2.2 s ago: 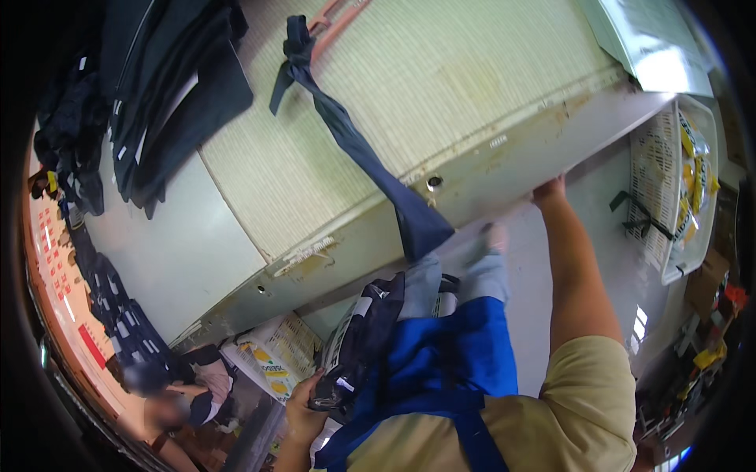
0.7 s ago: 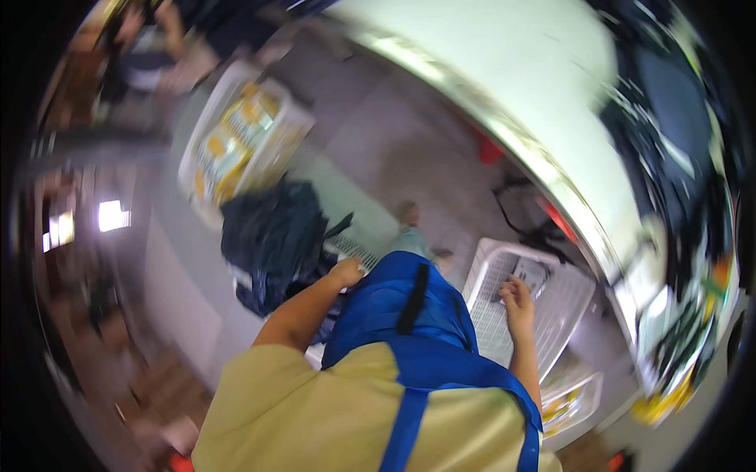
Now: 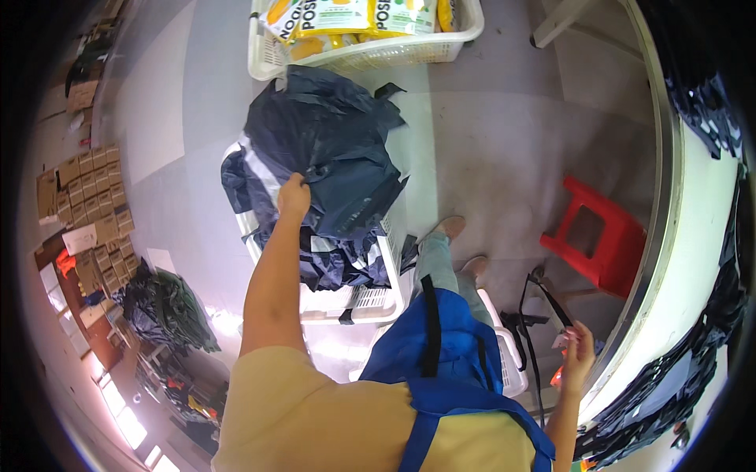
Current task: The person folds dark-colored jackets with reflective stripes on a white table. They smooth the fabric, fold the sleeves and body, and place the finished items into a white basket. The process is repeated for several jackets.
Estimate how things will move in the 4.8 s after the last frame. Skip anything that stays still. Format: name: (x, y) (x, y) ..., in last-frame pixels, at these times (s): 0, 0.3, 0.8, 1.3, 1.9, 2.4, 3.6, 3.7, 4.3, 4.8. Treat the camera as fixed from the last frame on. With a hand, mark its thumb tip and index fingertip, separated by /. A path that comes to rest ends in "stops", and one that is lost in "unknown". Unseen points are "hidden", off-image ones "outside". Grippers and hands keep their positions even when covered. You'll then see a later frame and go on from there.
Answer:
navy jacket with reflective stripes: (325, 147) (314, 223) hidden hidden (708, 327) (697, 316) (690, 319) (695, 326) (700, 362) (690, 341)
left hand: (304, 188)/(297, 181) (248, 311)/(249, 308) unknown
right hand: (571, 336)/(574, 323) (485, 304)/(517, 267) unknown

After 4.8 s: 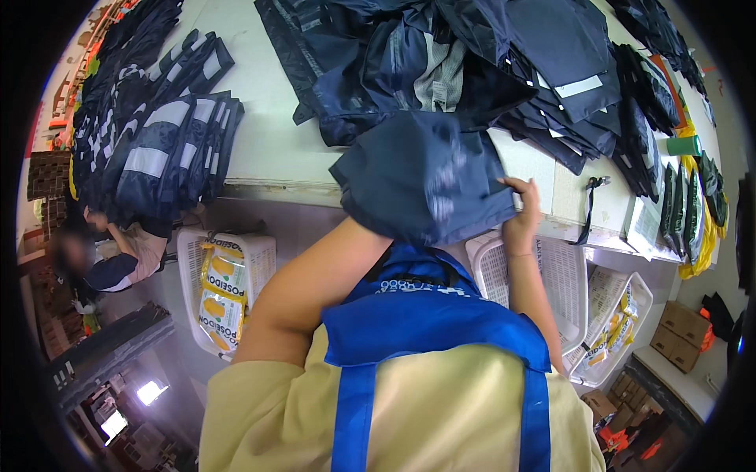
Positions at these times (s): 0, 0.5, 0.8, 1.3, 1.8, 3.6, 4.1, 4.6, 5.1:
navy jacket with reflective stripes: (402, 88) (410, 104) (404, 103) (408, 103) (391, 88) (395, 84) (386, 79) (390, 76) (393, 74)
left hand: (440, 178)/(434, 139) (367, 228)/(379, 222) (364, 209)/(355, 210) (340, 194)/(321, 175) (403, 209)/(407, 168) (424, 196)/(436, 174) (431, 236)/(437, 205) (421, 209)/(427, 205) (425, 191)/(423, 181)
right hand: (502, 199)/(512, 176) (537, 209)/(532, 197) (492, 205)/(498, 175) (442, 227)/(441, 209) (419, 123)/(425, 120) (468, 216)/(459, 203) (467, 149)/(465, 141) (440, 220)/(434, 199) (442, 187)/(441, 178)

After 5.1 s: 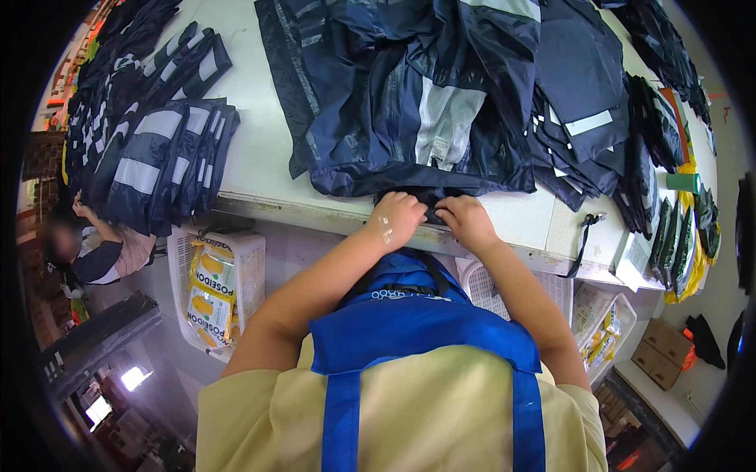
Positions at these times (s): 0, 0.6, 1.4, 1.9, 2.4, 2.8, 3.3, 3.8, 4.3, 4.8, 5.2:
navy jacket with reflective stripes: (402, 94) (402, 81) (397, 82) (397, 75) (385, 74) (393, 77) (378, 100) (378, 105) (379, 102) (373, 110) (371, 105)
left hand: (422, 221)/(422, 209) (425, 183)/(422, 172) (404, 180)/(405, 157) (378, 178)/(388, 163) (372, 121)/(380, 111) (375, 106)/(383, 92) (350, 184)/(350, 179) (446, 222)/(438, 204) (439, 219)/(435, 212) (437, 222)/(432, 215) (385, 190)/(378, 192)
right hand: (440, 217)/(440, 208) (442, 202)/(441, 178) (449, 174)/(450, 160) (449, 187)/(452, 173) (451, 190)/(437, 175) (357, 268)/(347, 251) (454, 210)/(450, 190) (454, 219)/(451, 199) (458, 221)/(455, 202) (451, 221)/(451, 202) (470, 222)/(473, 216)

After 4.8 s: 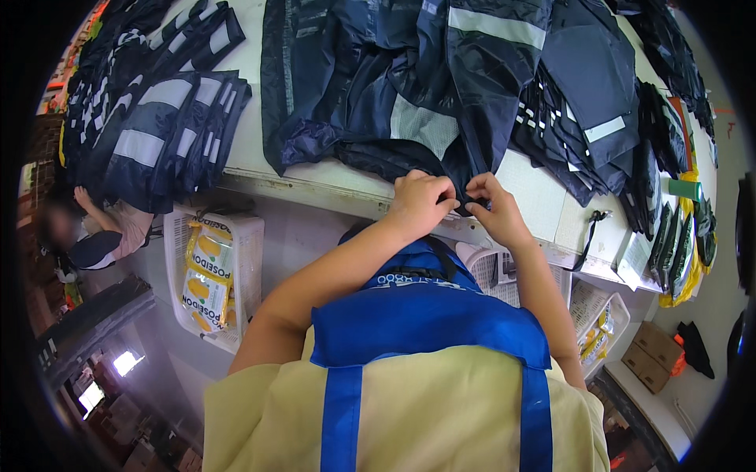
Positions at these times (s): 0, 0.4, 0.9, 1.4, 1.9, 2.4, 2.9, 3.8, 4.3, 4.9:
navy jacket with reflective stripes: (396, 88) (394, 83) (397, 96) (410, 98) (424, 94) (420, 103) (402, 118) (369, 112) (375, 108) (375, 108)
thread snips with black strap: (600, 215) (600, 215) (600, 215) (598, 206) (604, 225) (533, 214) (553, 220) (377, 200) (387, 187) (366, 200)
left hand: (455, 205)/(450, 197) (403, 170)/(397, 171) (321, 188)/(303, 168) (375, 161)/(384, 129) (489, 169)/(476, 161) (454, 186)/(457, 128) (305, 198)/(305, 196) (324, 181)/(304, 152) (359, 189)/(350, 181) (366, 194)/(356, 186)
right hand: (469, 204)/(470, 186) (488, 207)/(491, 201) (560, 188)/(574, 174) (589, 211)/(598, 198) (594, 225)/(601, 219) (495, 230)/(502, 209) (553, 214)/(548, 220) (410, 209)/(394, 191) (416, 198)/(400, 165) (404, 214)/(390, 181)

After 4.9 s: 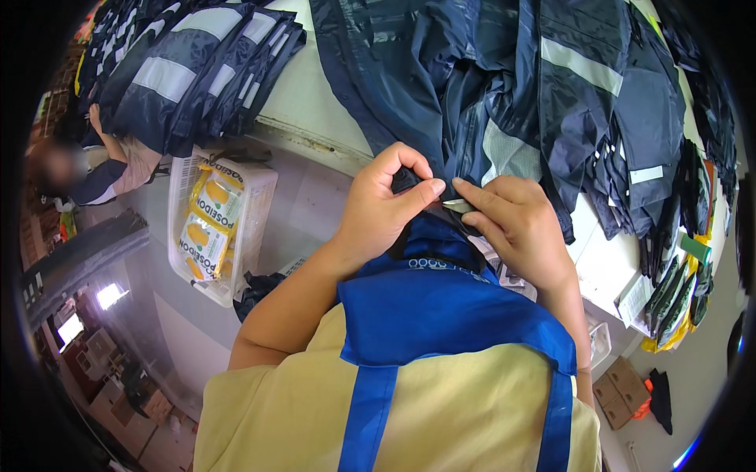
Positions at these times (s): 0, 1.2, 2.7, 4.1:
navy jacket with reflective stripes: (472, 100) (532, 77) (493, 77) (508, 23)
thread snips with black strap: (461, 206) (574, 199) (643, 268) (476, 19)
left hand: (436, 189)/(427, 177) (518, 177)/(507, 162) (361, 49)/(367, 39) (374, 32)/(402, 11)
right hand: (472, 220)/(466, 182) (543, 209)/(571, 190) (640, 267)/(633, 251) (461, 72)/(483, 47)

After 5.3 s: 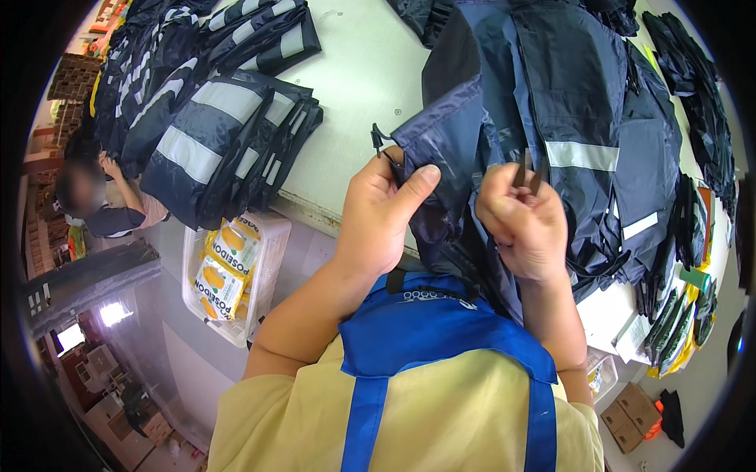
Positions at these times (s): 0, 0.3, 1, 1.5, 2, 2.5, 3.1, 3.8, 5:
navy jacket with reflective stripes: (514, 147) (511, 152) (516, 149) (517, 142) (526, 138) (526, 136) (530, 138) stops
thread snips with black strap: (527, 177) (516, 225) (477, 202) (510, 194) (483, 181) (484, 188) (487, 195) (489, 199) (505, 201)
left hand: (434, 172)/(436, 152) (430, 175)/(437, 157) (438, 177)/(451, 175) (440, 187)/(450, 166) (455, 206)/(459, 189) (452, 212)/(454, 200) (452, 214)/(455, 207) (456, 219)/(463, 210) (462, 225)/(472, 218)
right hand: (493, 200)/(490, 204) (489, 230)/(498, 202) (486, 221)/(481, 168) (496, 215)/(518, 160) (500, 197)/(504, 166) (495, 204)/(499, 171) (501, 211)/(506, 178) (501, 212)/(506, 185) (521, 217)/(530, 187)

